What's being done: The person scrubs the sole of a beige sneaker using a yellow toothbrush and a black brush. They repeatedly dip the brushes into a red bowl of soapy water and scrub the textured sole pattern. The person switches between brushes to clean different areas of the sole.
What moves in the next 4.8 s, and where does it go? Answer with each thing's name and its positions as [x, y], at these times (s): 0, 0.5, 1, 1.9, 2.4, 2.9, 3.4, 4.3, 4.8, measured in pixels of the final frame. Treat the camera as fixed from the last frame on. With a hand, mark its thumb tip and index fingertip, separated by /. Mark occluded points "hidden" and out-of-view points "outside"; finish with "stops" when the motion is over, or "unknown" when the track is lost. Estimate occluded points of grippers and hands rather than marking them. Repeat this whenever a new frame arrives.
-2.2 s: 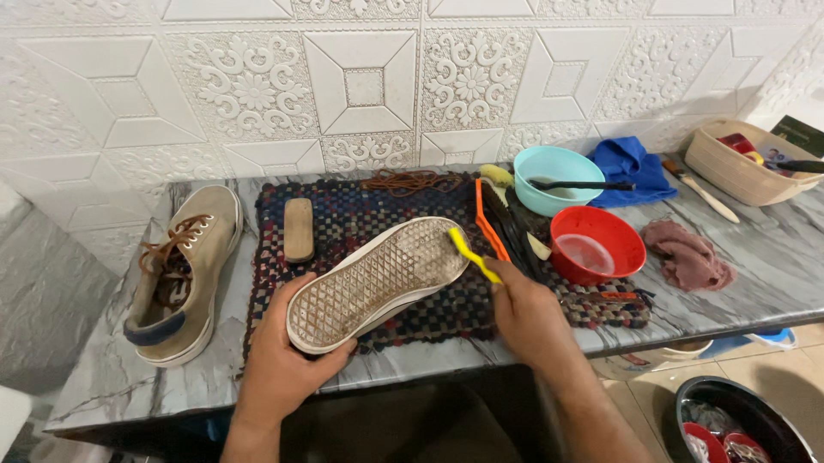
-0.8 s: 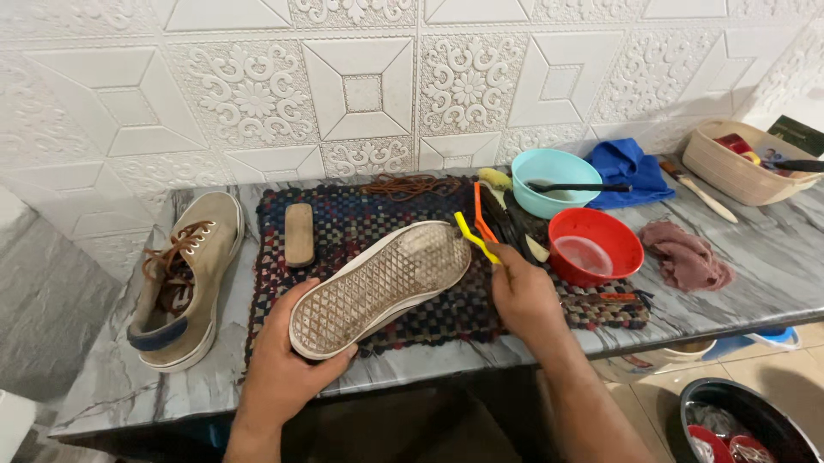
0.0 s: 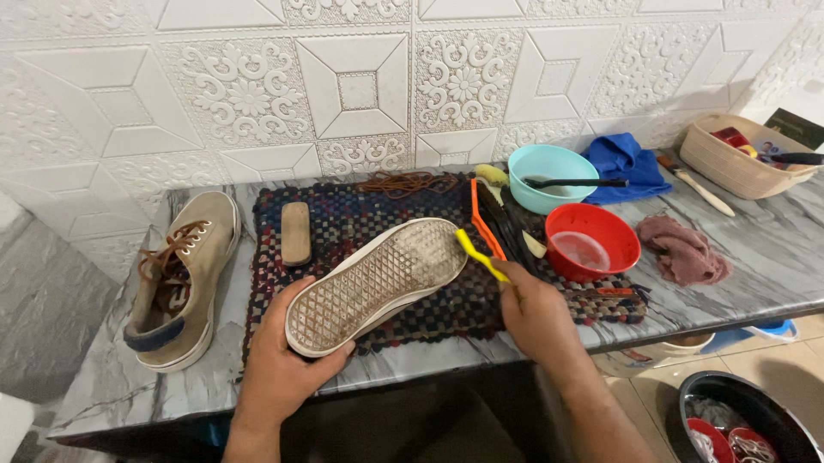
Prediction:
beige sneaker with patterned sole: [377, 284] [376, 283] [389, 271] stops
yellow toothbrush: [488, 264] [487, 280] [607, 239] [620, 232] [478, 233] [444, 250] [445, 252] [440, 254] [457, 253]
left hand: [348, 346]/[312, 280] [350, 343]/[312, 280] [365, 328]/[332, 270] [365, 335]/[334, 275] stops
right hand: [506, 289]/[493, 262] [509, 306]/[493, 280] [637, 264]/[621, 244] [647, 254]/[638, 237] [490, 250]/[483, 230] [466, 271]/[451, 248] [464, 275]/[453, 249] [462, 281]/[450, 252] [474, 279]/[465, 253]

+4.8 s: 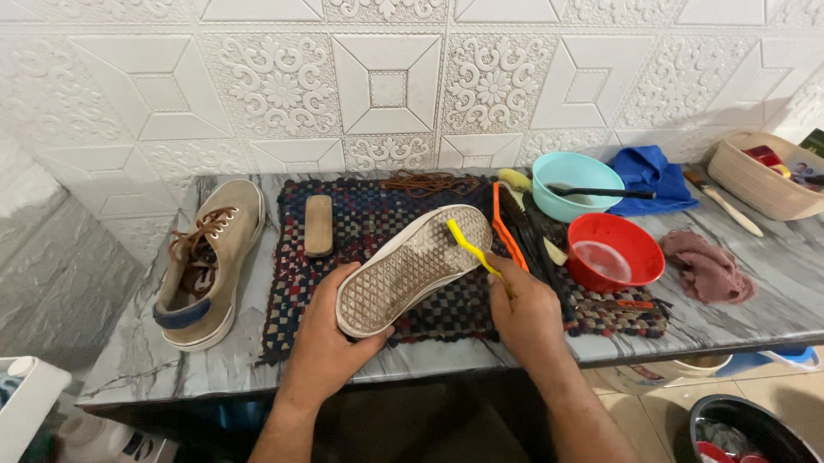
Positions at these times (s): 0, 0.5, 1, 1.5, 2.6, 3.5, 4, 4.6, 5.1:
yellow toothbrush: [479, 253] [476, 280] [474, 296] [499, 286] [471, 274] [470, 252] [465, 250] [496, 236] [471, 264]
right hand: [495, 280]/[487, 254] [496, 308]/[488, 278] [495, 323]/[483, 297] [515, 315]/[507, 287] [489, 300]/[479, 276] [484, 275]/[476, 254] [485, 271]/[473, 248] [511, 257]/[504, 236] [495, 291]/[480, 267]

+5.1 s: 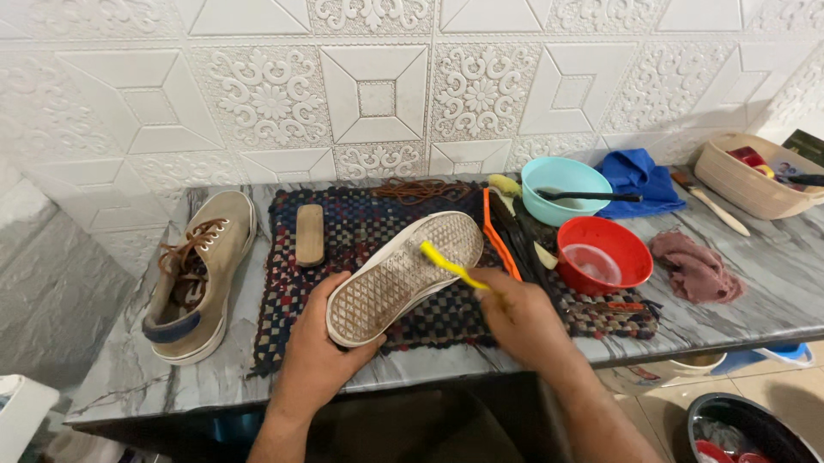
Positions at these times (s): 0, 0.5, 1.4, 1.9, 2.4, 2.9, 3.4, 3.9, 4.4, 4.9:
beige sneaker with patterned sole: [404, 277] [404, 277] [403, 277] [401, 275] [403, 273] [406, 260] [411, 266] stops
yellow toothbrush: [461, 271] [500, 261] [494, 272] [493, 284] [629, 250] [619, 263] [483, 271] [454, 309] [463, 298] [448, 308]
left hand: [381, 338]/[347, 274] [382, 339]/[348, 275] [381, 338]/[346, 275] [383, 335]/[345, 272] [380, 331]/[347, 269] [399, 319]/[355, 263] [404, 330]/[363, 267] stops
right hand: [485, 298]/[470, 274] [514, 287]/[506, 266] [510, 300]/[501, 273] [510, 313]/[502, 288] [648, 272]/[636, 255] [646, 275]/[637, 268] [501, 293]/[491, 272] [476, 329]/[462, 312] [479, 322]/[468, 302] [473, 330]/[458, 308]

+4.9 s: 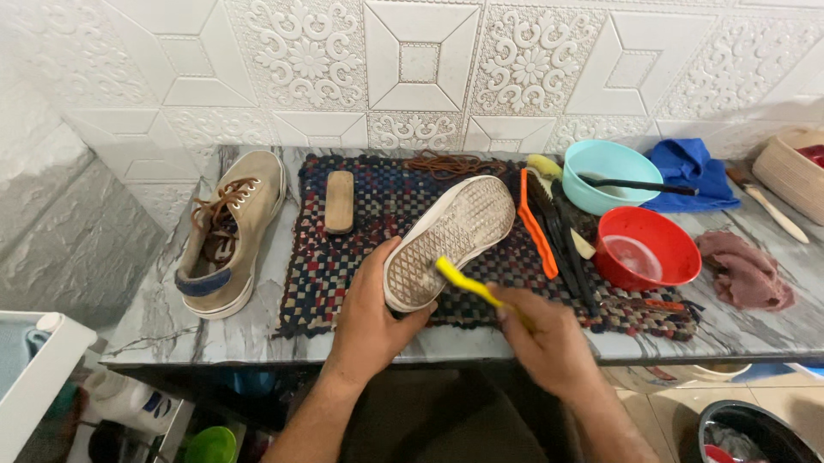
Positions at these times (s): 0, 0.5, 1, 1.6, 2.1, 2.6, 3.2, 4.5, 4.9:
beige sneaker with patterned sole: [448, 242] [448, 243] [448, 243] [448, 243] [449, 243] [448, 242] [450, 243] [429, 262] [432, 252]
yellow toothbrush: [480, 289] [463, 277] [480, 254] [461, 266] [457, 270] [445, 285] [477, 291] [697, 258] [697, 258]
left hand: [432, 305]/[396, 241] [432, 306]/[398, 243] [431, 306]/[397, 242] [431, 308]/[398, 243] [430, 312]/[404, 240] [430, 310]/[401, 240] [433, 309]/[401, 241] [415, 323]/[365, 267] [425, 311]/[374, 252]
right hand: [505, 315]/[490, 291] [484, 303]/[474, 279] [499, 278]/[488, 256] [489, 293]/[475, 267] [491, 296]/[474, 270] [479, 309]/[460, 283] [501, 317]/[491, 291] [688, 193]/[695, 178] [672, 174]/[651, 180]

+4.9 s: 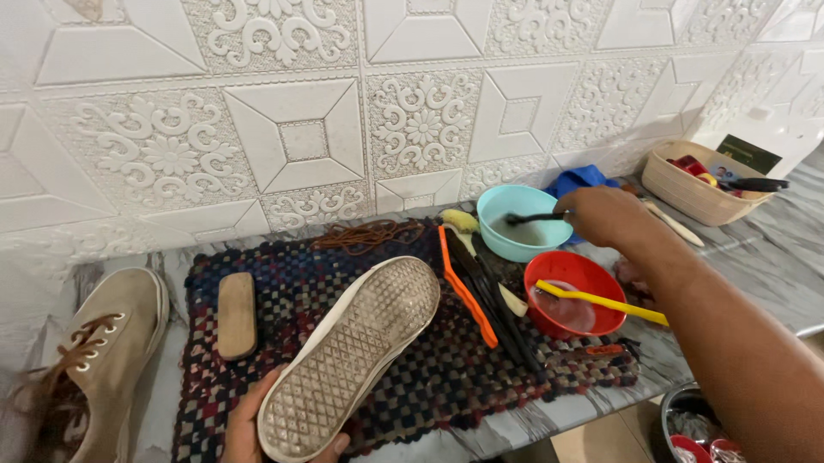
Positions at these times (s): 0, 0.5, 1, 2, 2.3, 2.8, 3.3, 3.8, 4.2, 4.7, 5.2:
beige sneaker with patterned sole: [349, 355] [340, 359] [344, 359] [341, 369] stops
black toothbrush: [541, 216] [535, 222] [543, 236] [458, 297] [453, 306] [457, 308] [465, 324] [466, 332] [466, 342] [460, 315] [538, 233]
left hand: [350, 436]/[279, 372] [327, 433]/[260, 370] [332, 436]/[264, 369] [324, 443]/[266, 381] [323, 443]/[266, 380] [324, 444]/[265, 380] [323, 441]/[264, 381] stops
right hand: [571, 215]/[554, 220] [553, 220]/[551, 224] [584, 243]/[556, 238] [489, 318]/[471, 291] [481, 330]/[468, 305] [489, 337]/[473, 312] [496, 359]/[477, 324] [502, 365]/[479, 334] [501, 378]/[474, 342] [483, 347]/[463, 316] [566, 246]/[543, 236]

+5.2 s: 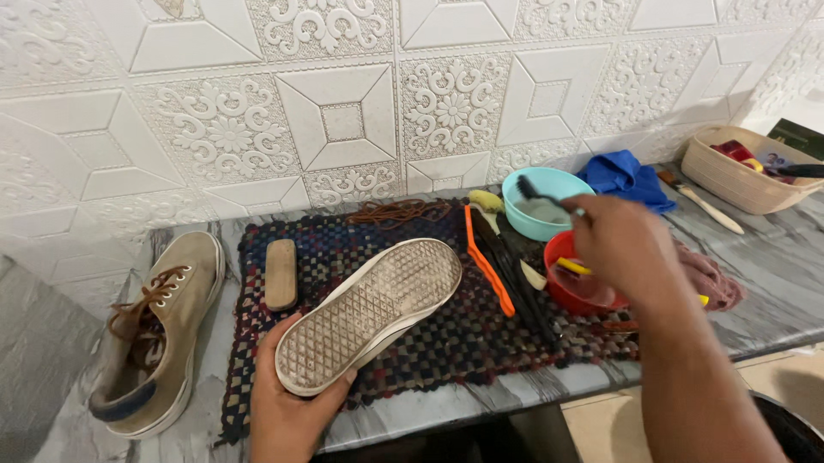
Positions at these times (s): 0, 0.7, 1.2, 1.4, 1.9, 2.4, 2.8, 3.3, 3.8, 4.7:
black toothbrush: [554, 201] [564, 190] [473, 285] [471, 288] [474, 298] [474, 307] [477, 276] [469, 260] [449, 256] [463, 305]
right hand: [583, 217]/[563, 209] [602, 203]/[571, 193] [501, 311]/[487, 293] [500, 316]/[485, 295] [508, 329]/[493, 310] [512, 337]/[495, 317] [503, 305]/[488, 290] [493, 281]/[480, 266] [478, 281]/[462, 262] [499, 329]/[480, 311]

